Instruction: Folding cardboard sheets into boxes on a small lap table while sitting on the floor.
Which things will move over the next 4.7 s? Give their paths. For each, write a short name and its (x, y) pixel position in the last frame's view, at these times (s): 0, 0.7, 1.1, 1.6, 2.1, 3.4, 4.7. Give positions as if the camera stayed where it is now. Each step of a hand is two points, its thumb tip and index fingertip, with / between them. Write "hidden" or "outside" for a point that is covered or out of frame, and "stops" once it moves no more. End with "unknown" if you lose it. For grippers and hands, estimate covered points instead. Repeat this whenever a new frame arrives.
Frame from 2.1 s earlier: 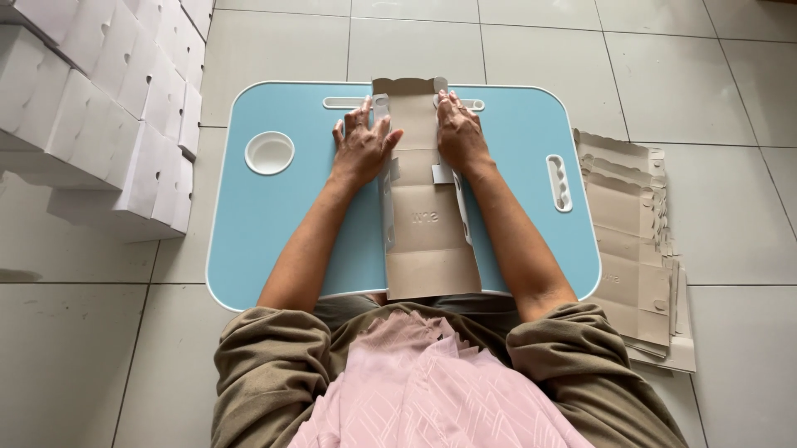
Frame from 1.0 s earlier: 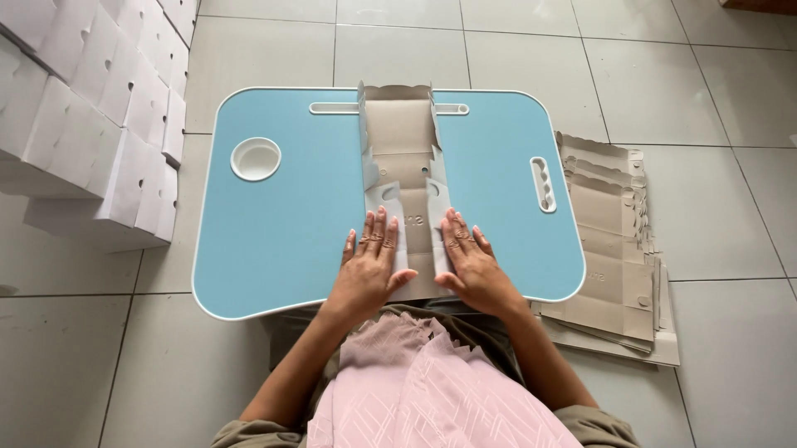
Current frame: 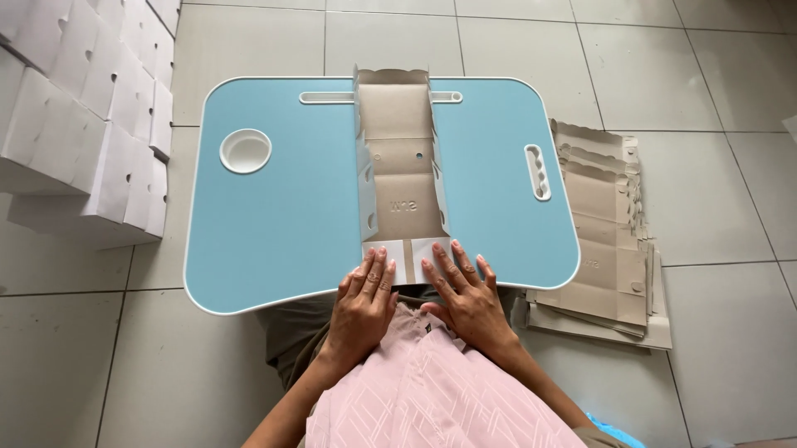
white and brown cardboard box: (401, 180) (402, 199) (402, 199) (403, 213) (398, 208) (384, 200) (383, 201)
left hand: (394, 292)/(390, 261) (399, 298)/(386, 270) (374, 268)/(371, 253) (356, 262)/(348, 278) (430, 301)/(426, 284) (412, 279)/(413, 258) (416, 293)/(425, 269)
right hand: (421, 306)/(423, 262) (436, 296)/(436, 274) (440, 275)/(434, 257) (454, 261)/(468, 285) (437, 265)/(453, 286) (431, 270)/(424, 258) (428, 272)/(424, 263)

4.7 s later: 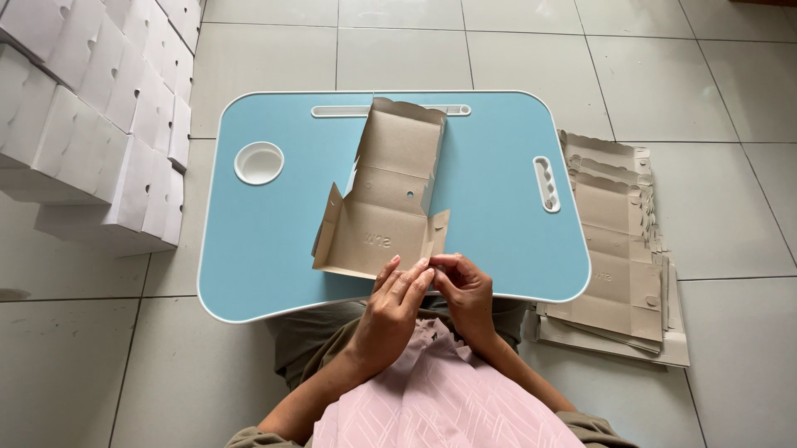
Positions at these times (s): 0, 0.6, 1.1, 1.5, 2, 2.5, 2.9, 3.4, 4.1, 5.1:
white and brown cardboard box: (389, 202) (391, 202) (381, 189) (379, 186) (385, 190) (399, 195) (406, 197) (424, 196) (424, 192) (418, 196)
left hand: (420, 293)/(429, 269) (418, 290)/(425, 265) (402, 256)/(408, 237) (400, 255)/(402, 236) (411, 259)/(417, 242) (442, 278)/(458, 253) (378, 247)/(392, 228) (418, 263)/(416, 241) (408, 267)/(403, 237) (415, 264)/(405, 236)
right hand: (432, 273)/(429, 264) (430, 276)/(425, 269) (427, 259)/(431, 224) (425, 258)/(428, 234) (424, 259)/(433, 238) (444, 256)/(447, 238) (475, 248)/(464, 240) (410, 292)/(416, 259) (432, 267)/(429, 251) (424, 271)/(422, 258)

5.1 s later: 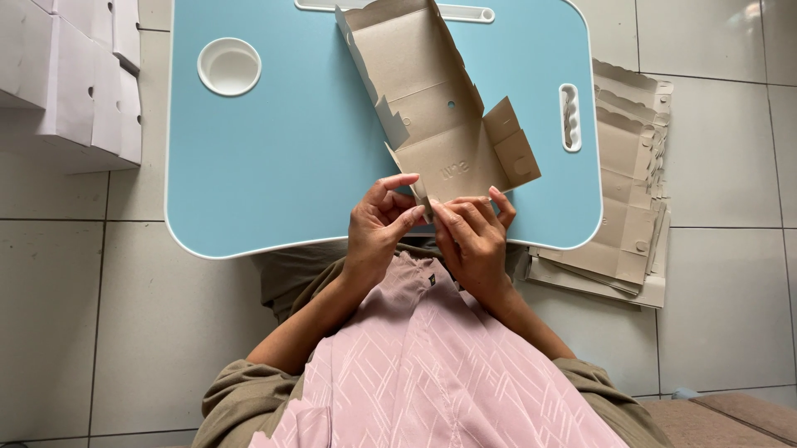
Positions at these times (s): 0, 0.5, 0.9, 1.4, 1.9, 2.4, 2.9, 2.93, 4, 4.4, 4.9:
white and brown cardboard box: (432, 127) (413, 107) (419, 116) (415, 89) (374, 47) (369, 54) (376, 56) (376, 56) (396, 61) (376, 62) (386, 49)
left hand: (421, 208)/(411, 174) (373, 167)/(367, 130) (446, 67)/(430, 71) (428, 34)/(442, 35) (434, 47)/(433, 30) (426, 55)/(437, 30) (437, 64)/(444, 40) (437, 64)/(444, 41) (332, 47)/outside (339, 53)/(335, 13) (323, 64)/(316, 49)
right hand: (432, 216)/(431, 202) (460, 203)/(447, 187) (470, 101)/(482, 130) (470, 56)/(470, 80) (460, 46)/(460, 62) (465, 41)/(462, 51) (459, 42)/(462, 59) (459, 42)/(460, 58) (450, 57)/(453, 28) (376, 39)/(372, 29) (353, 54)/(352, 65)

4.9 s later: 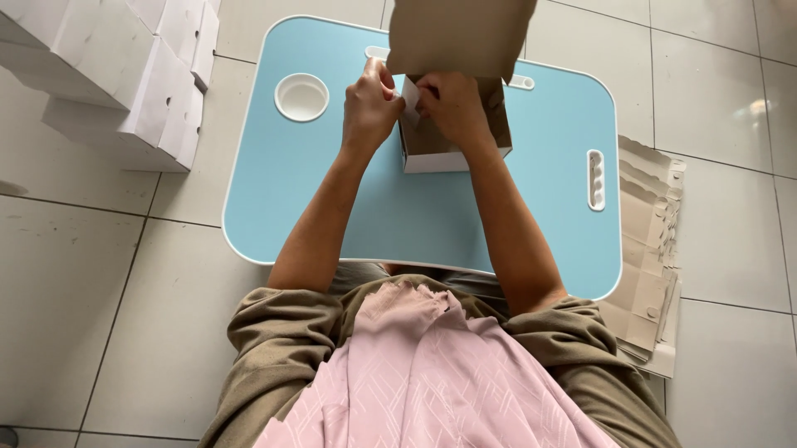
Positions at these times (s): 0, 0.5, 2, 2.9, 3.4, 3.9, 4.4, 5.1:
white and brown cardboard box: (451, 93) (460, 115) (464, 115) (452, 121) (461, 99) (470, 96) (465, 94) (449, 100)
left hand: (392, 99)/(389, 87) (411, 94)/(407, 82) (417, 88)/(399, 75) (411, 85)/(410, 51) (401, 52)/(400, 43) (524, 117)/(508, 89) (483, 93)/(489, 89) (498, 110)/(494, 113)
right hand: (421, 94)/(418, 103) (433, 96)/(427, 91) (426, 96)/(424, 96) (450, 103)/(441, 87) (535, 88)/(568, 32) (501, 96)/(533, 74) (491, 118)/(500, 101) (508, 117)/(512, 112)

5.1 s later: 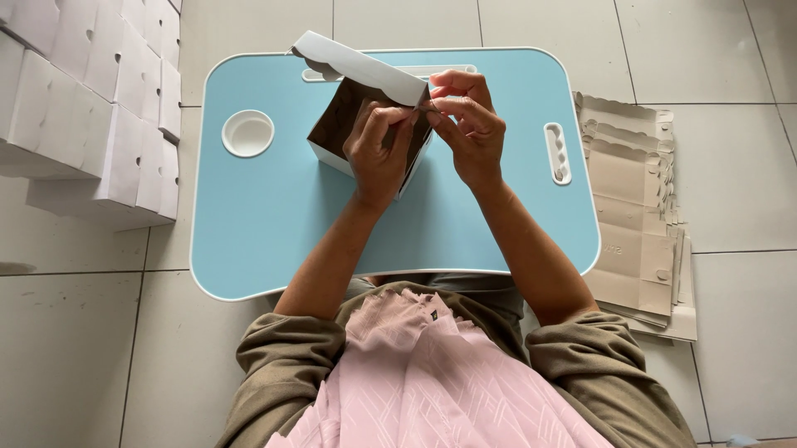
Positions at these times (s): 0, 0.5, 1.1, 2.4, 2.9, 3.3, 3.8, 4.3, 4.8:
white and brown cardboard box: (365, 115) (361, 119) (359, 119) (360, 119) (362, 119) (410, 120) (409, 144) (418, 160) (418, 156)
left hand: (415, 113)/(409, 117) (411, 113)/(408, 119) (413, 111)/(410, 117) (425, 120)/(418, 117) (426, 134)/(433, 105) (370, 85)/(327, 61) (344, 106)/(335, 108) (379, 138)/(376, 127) (384, 130)/(386, 124)
right hand: (426, 118)/(427, 113) (426, 117)/(426, 113) (427, 119)/(433, 117) (427, 122)/(435, 120) (426, 114)/(436, 76) (493, 72)/(497, 34) (447, 125)/(497, 119) (379, 130)/(384, 124) (414, 89)/(408, 106)

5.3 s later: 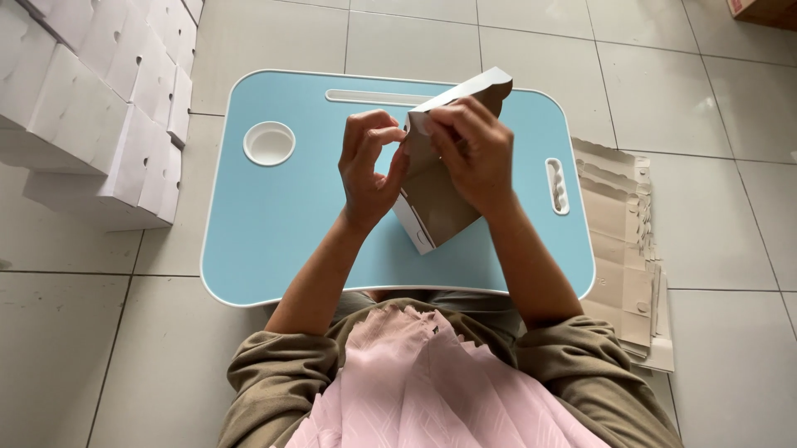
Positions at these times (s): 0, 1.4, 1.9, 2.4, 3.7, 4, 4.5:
white and brown cardboard box: (442, 172) (455, 157) (457, 162) (423, 160) (421, 152) (419, 163) (421, 164)
left hand: (409, 139)/(408, 138) (420, 143)/(416, 140) (419, 140)/(401, 142) (362, 112)/(367, 126) (367, 122)/(368, 101) (374, 132)/(372, 118) (364, 154)/(379, 128)
right hand: (430, 122)/(425, 124) (426, 140)/(426, 134) (415, 146)/(410, 139) (524, 116)/(540, 96) (471, 129)/(468, 122) (469, 137)/(475, 128) (461, 144)/(465, 131)

